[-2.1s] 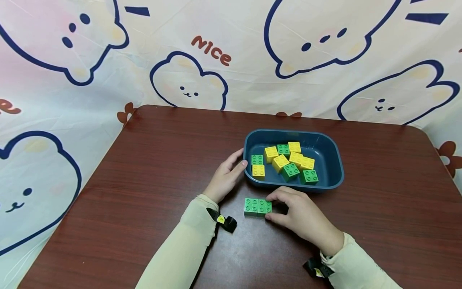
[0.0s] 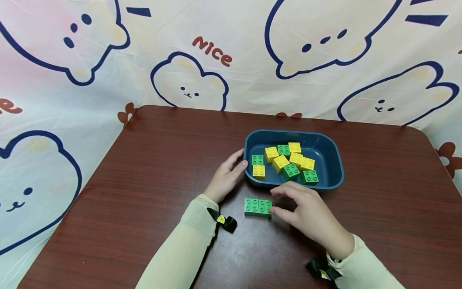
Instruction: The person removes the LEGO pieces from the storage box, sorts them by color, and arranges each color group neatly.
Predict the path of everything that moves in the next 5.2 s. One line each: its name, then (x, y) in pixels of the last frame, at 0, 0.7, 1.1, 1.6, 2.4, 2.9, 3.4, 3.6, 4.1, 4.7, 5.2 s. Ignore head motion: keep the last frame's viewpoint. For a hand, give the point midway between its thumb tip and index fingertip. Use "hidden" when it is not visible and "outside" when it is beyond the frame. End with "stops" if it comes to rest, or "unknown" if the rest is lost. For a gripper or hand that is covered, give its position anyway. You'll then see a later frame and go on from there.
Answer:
right hand: (264, 203) (266, 198) (267, 194) (266, 185) (262, 175) (260, 170) (258, 166) stops

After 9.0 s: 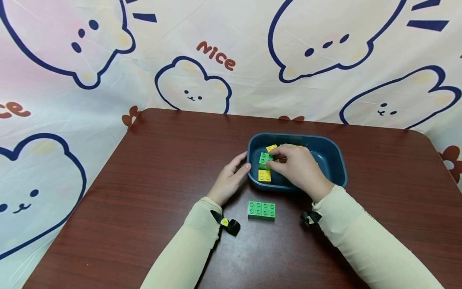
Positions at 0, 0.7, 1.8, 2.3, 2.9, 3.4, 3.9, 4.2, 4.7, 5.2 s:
green LEGO brick: (266, 161) (272, 163) (278, 176) (278, 183) (283, 191) (283, 196) (284, 199) (286, 199) (286, 205) (286, 207)
right hand: (263, 160) (270, 162) (278, 174) (280, 183) (284, 191) (284, 195) (284, 198) (285, 199) (284, 205) (284, 206)

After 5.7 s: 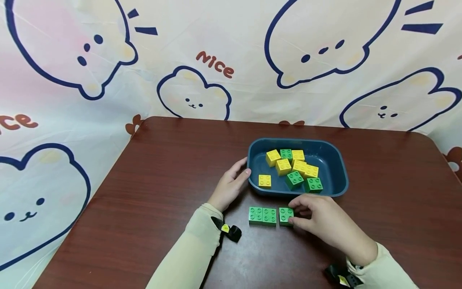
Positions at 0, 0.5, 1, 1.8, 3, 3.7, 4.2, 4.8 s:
right hand: (282, 216) (282, 217) (281, 215) (280, 216) (280, 217) (282, 212) (284, 205) (290, 196)

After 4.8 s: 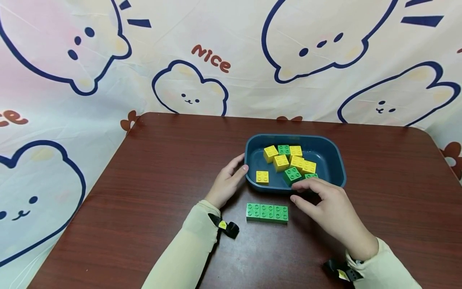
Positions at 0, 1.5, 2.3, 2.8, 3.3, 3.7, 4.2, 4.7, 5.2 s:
right hand: (287, 193) (293, 185) (291, 178) (291, 176) (290, 175) (291, 175) (290, 174) (291, 171) (295, 171)

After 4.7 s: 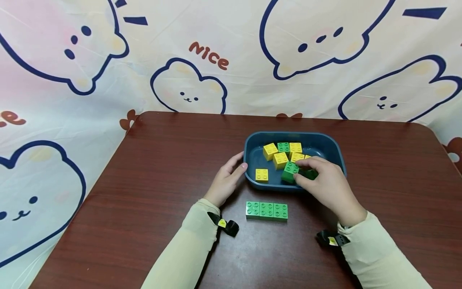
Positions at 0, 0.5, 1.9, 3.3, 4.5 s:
green LEGO brick: (291, 172) (295, 170) (300, 199) (296, 213) (295, 212)
right hand: (290, 169) (295, 169) (301, 201) (293, 215) (292, 214)

